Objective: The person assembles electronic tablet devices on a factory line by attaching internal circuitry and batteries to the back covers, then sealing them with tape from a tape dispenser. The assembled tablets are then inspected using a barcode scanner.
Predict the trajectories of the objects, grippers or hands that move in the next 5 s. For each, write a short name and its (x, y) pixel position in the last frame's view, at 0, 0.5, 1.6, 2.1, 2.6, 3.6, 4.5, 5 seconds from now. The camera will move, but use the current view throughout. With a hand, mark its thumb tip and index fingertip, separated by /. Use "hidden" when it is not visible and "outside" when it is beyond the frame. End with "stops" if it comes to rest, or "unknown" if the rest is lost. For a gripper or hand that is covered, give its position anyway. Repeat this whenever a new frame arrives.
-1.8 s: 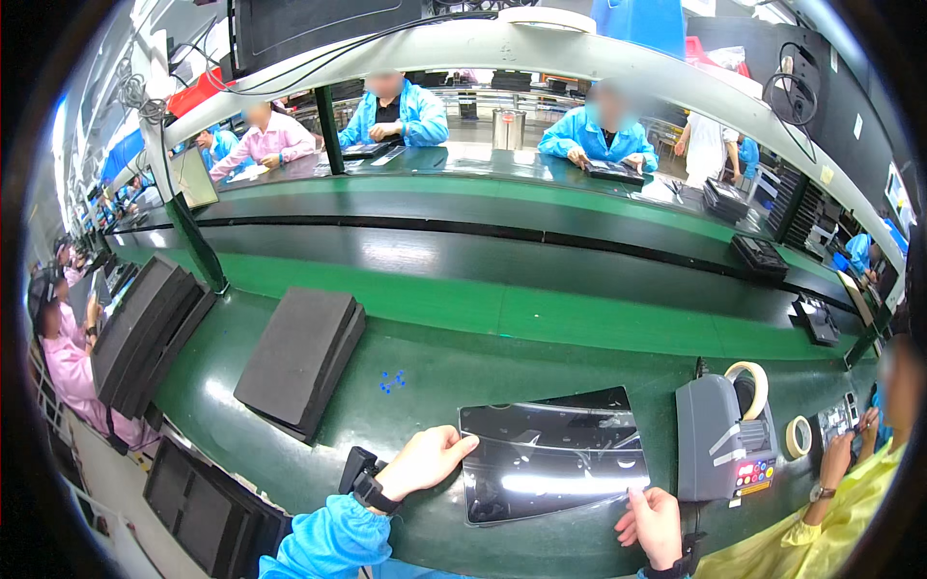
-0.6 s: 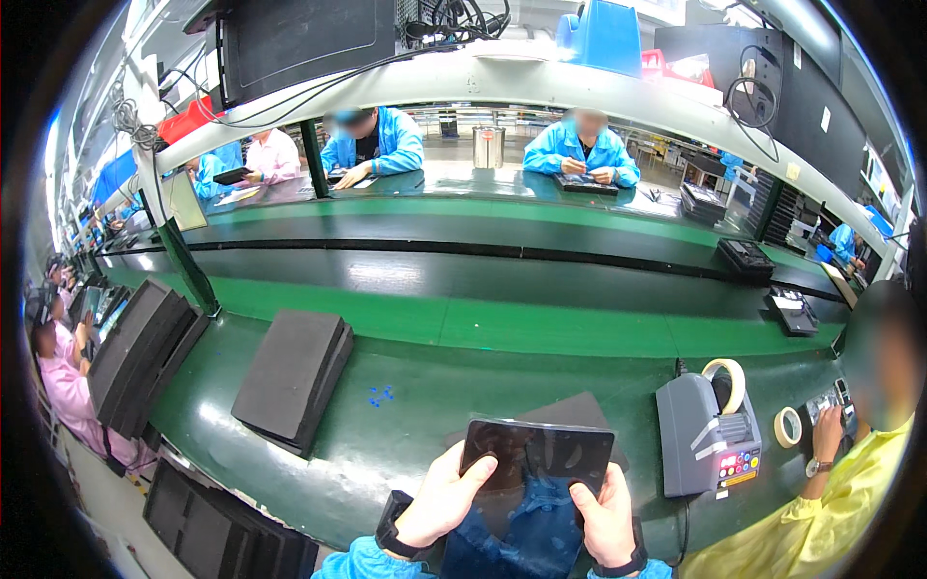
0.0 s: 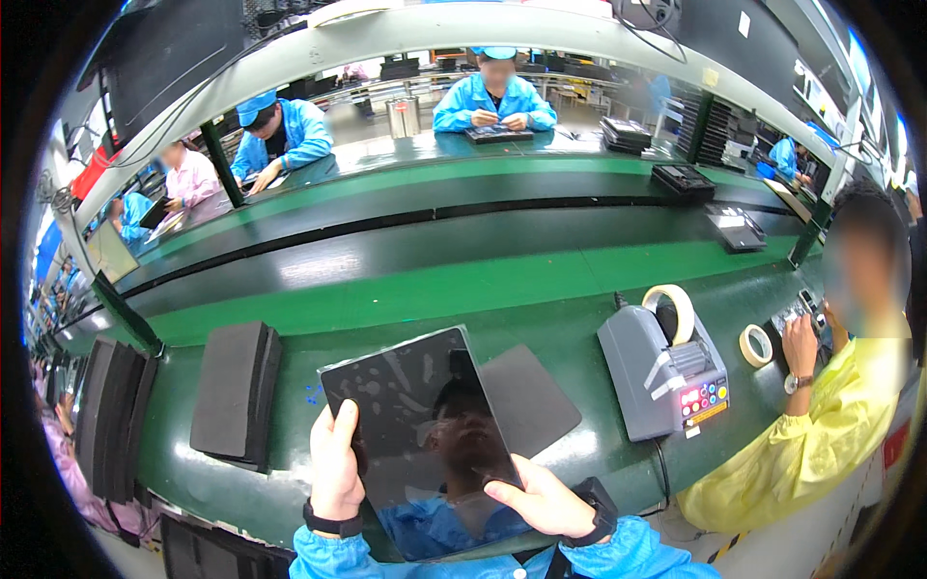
black glossy tablet: (423, 441) (435, 411) (435, 439) (463, 437) (463, 465) (511, 419) (487, 479) outside
small piece of masking tape: (692, 431) (692, 431) (692, 431) (721, 436) (532, 405) hidden hidden hidden
small piece of masking tape: hidden hidden hidden hidden (700, 431) (700, 431) (731, 429) (655, 467)
left hand: (352, 406)/(360, 390) (375, 440)/(381, 429) (382, 497)/(375, 466) (407, 491)/(396, 457) (414, 508)/(408, 471) (390, 499)/(385, 470) (405, 491)/(382, 467) (423, 499)/(391, 476)
right hand: (488, 487)/(481, 463) (543, 425)/(503, 441) (570, 439)/(588, 402) (722, 442)/(715, 449) (537, 403)/(548, 409) (571, 380)/(553, 406) (735, 433)/(725, 439) (454, 493)/(466, 477)

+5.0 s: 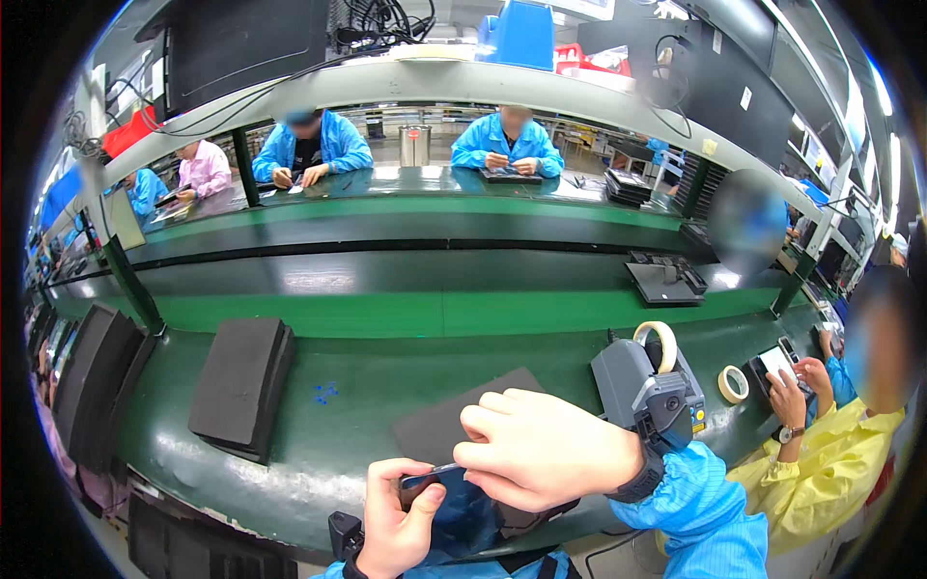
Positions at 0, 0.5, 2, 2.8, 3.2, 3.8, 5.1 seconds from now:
black glossy tablet: (471, 514) (482, 530) (400, 307) (430, 284) (401, 246) stops
flat dark foam sheet: (449, 420) (449, 420) (449, 420) (449, 420) (469, 455) (216, 380) hidden
small piece of masking tape: (647, 458) (464, 467) (356, 251) hidden hidden hidden hidden
left hand: (443, 486)/(414, 465) (438, 487)/(410, 466) (328, 256)/(325, 251) (388, 287)/(383, 285) (474, 410)/(438, 411) (194, 350)/(188, 365) (449, 385)/(448, 348)
right hand: (478, 476)/(491, 462) (481, 479)/(477, 464) (546, 397)/(552, 388) (513, 412)/(537, 388) (521, 409)/(536, 390) (537, 401)/(537, 392) (473, 399)/(484, 362)

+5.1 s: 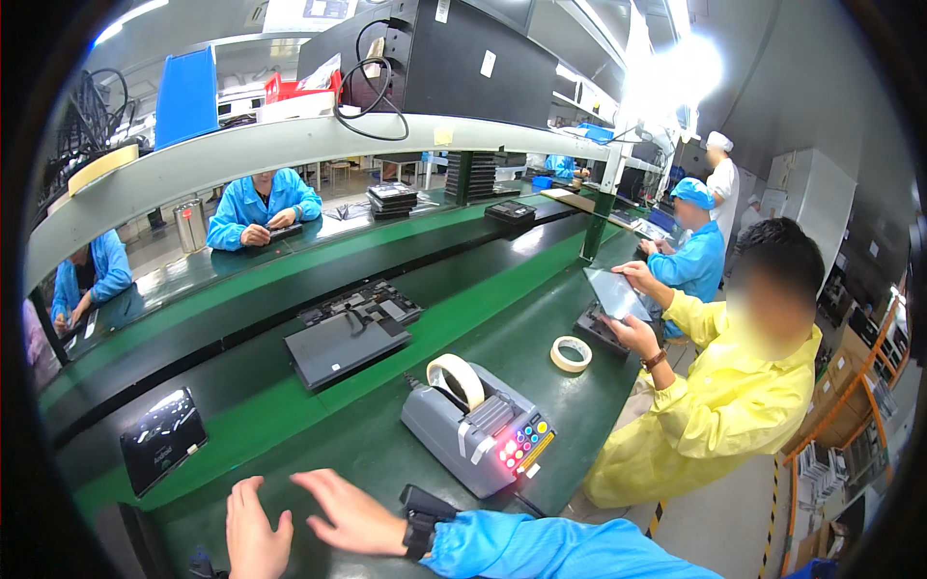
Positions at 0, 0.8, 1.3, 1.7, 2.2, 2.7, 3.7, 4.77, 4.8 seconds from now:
tablet screen panel with silver back: (346, 347) (346, 347) (346, 347) (346, 347) (346, 347) (325, 313) (311, 565) outside outside
tablet back cover with circuitry: (365, 304) (365, 304) (365, 304) (365, 304) (365, 304) (323, 300) (288, 524) stops
black rimmed foam tray: (359, 369) (359, 369) (359, 369) (359, 369) (359, 369) (321, 364) hidden hidden hidden
left hand: (283, 515)/(259, 482) (335, 571)/(342, 531) (332, 568)/(337, 530) (331, 572)/(333, 529) (230, 407)/(241, 414) (245, 379)/(246, 378) outside (286, 575)/outside (288, 576)/outside
right hand: (314, 515)/(300, 476) outside outside outside/(326, 578) (324, 545)/(338, 546) (324, 546)/(339, 549) (390, 505)/(386, 512) (408, 552)/(398, 552) (408, 552)/(398, 552)

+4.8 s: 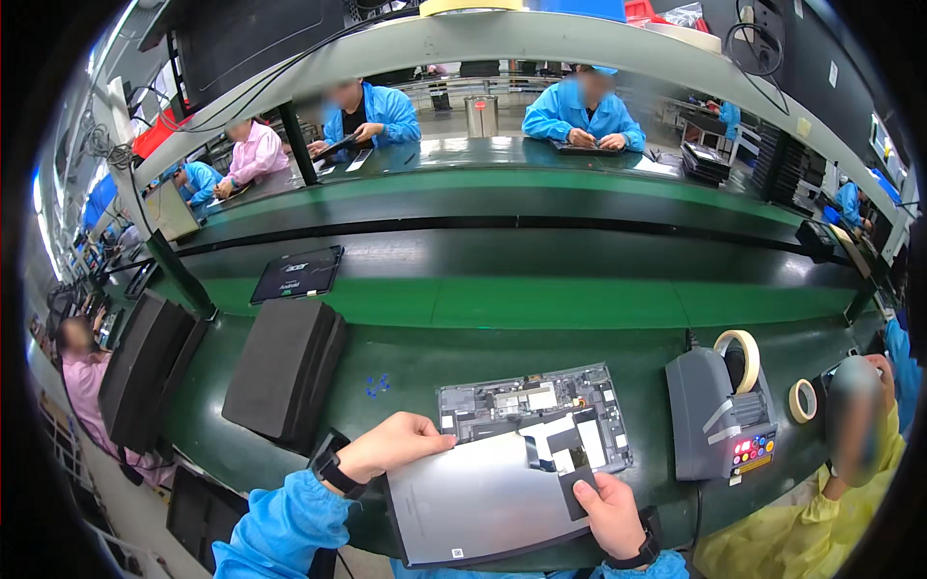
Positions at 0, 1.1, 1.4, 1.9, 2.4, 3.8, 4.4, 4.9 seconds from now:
tablet screen panel with silver back: (492, 492) (494, 490) (498, 495) (541, 392) (543, 458) (593, 456) (675, 528) (611, 516)
tablet back cover with circuitry: (533, 405) (533, 405) (533, 405) (533, 405) (533, 405) (546, 446) (582, 507) (527, 490)
left hand: (453, 442)/(437, 453) (394, 383)/(382, 386) (367, 378)/(359, 366) (444, 456)/(468, 470) (454, 425)/(440, 441) (438, 431)/(416, 442) (435, 489)/(453, 470) (443, 482)/(452, 459)
right hand: (579, 486)/(568, 481) (579, 487)/(569, 482) (592, 482)/(574, 484) (482, 487)/(466, 506) (634, 441)/(633, 436) (616, 412)/(634, 423) (564, 464)/(574, 453) (766, 479)/(751, 482)

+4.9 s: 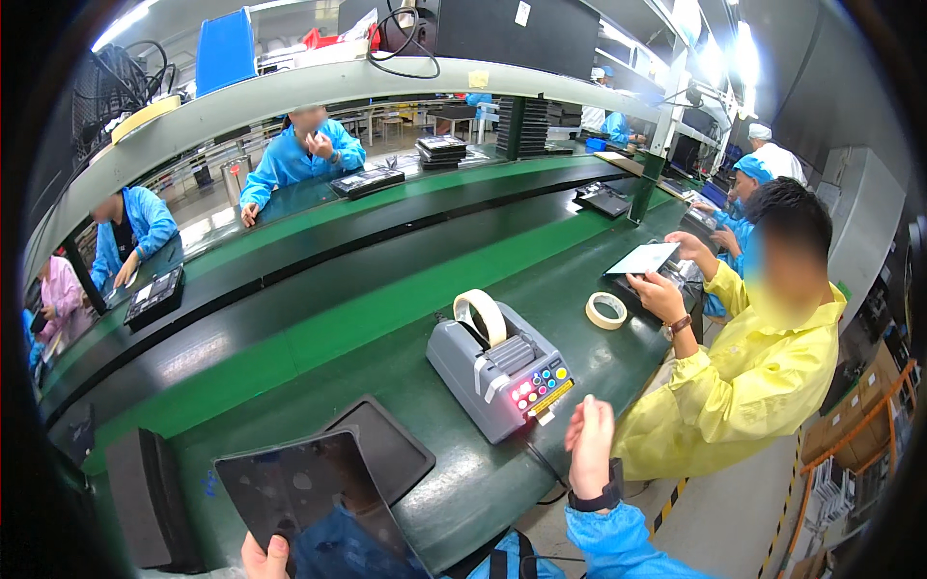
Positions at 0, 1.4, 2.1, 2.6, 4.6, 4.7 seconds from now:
tablet screen panel with silver back: (319, 514) (357, 522) (353, 479) (332, 479) (382, 552) (380, 557)
tablet back cover with circuitry: (319, 517) (354, 525) (353, 482) (332, 481) (379, 554) (377, 558)
small piece of masking tape: (546, 418) (398, 455) hidden hidden hidden hidden
small piece of masking tape: hidden (543, 419) (543, 419) (543, 419) (290, 533) (290, 536)
left hand: (284, 539)/(282, 517) (317, 538)/(319, 519) (279, 557)/(275, 534) (225, 533)/(220, 521) (299, 549)/(276, 531) (296, 547)/(271, 532)
right hand: (591, 399)/(578, 409) (411, 447)/(406, 447) (425, 425)/(396, 430) (420, 486)/(407, 506) (316, 535)/(321, 514) (323, 541)/(328, 518)

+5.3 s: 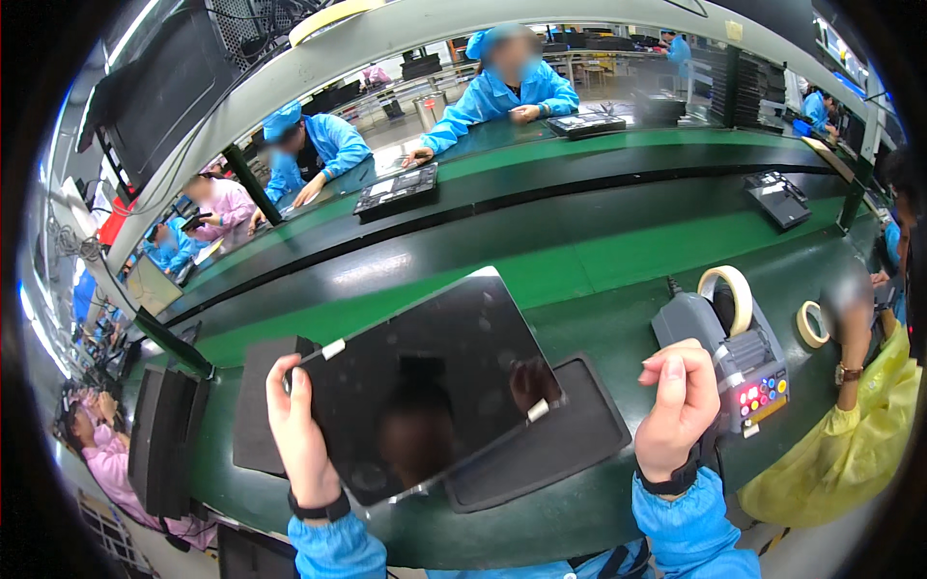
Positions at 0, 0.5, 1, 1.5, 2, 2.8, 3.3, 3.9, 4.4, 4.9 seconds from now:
tablet screen panel with silver back: (427, 386) (481, 251) (393, 263) stops
tablet back cover with circuitry: (427, 389) (480, 254) (393, 266) stops
black rimmed foam tray: (547, 441) (547, 441) (547, 441) (459, 427) (260, 398) (260, 398) (259, 402) (250, 406) stops
small piece of masking tape: (537, 411) (547, 258) (445, 273) stops
left hand: (297, 372)/(300, 357) (393, 233)/(400, 237) (494, 287)/(485, 287) (383, 399)/(373, 393) (225, 382)/(222, 389) (226, 380)/(225, 381) (227, 380)/(228, 397) (190, 362)/(196, 356) outside/(374, 569) (297, 561)/(288, 517)
right hand: (670, 359)/(658, 368) (586, 378)/(590, 383) (599, 359)/(597, 360) (649, 353)/(635, 359) (597, 370)/(587, 376) (589, 369)/(580, 375) (580, 372)/(573, 380) (542, 393)/(537, 392) (539, 392)/(536, 391) (547, 402)/(541, 404)

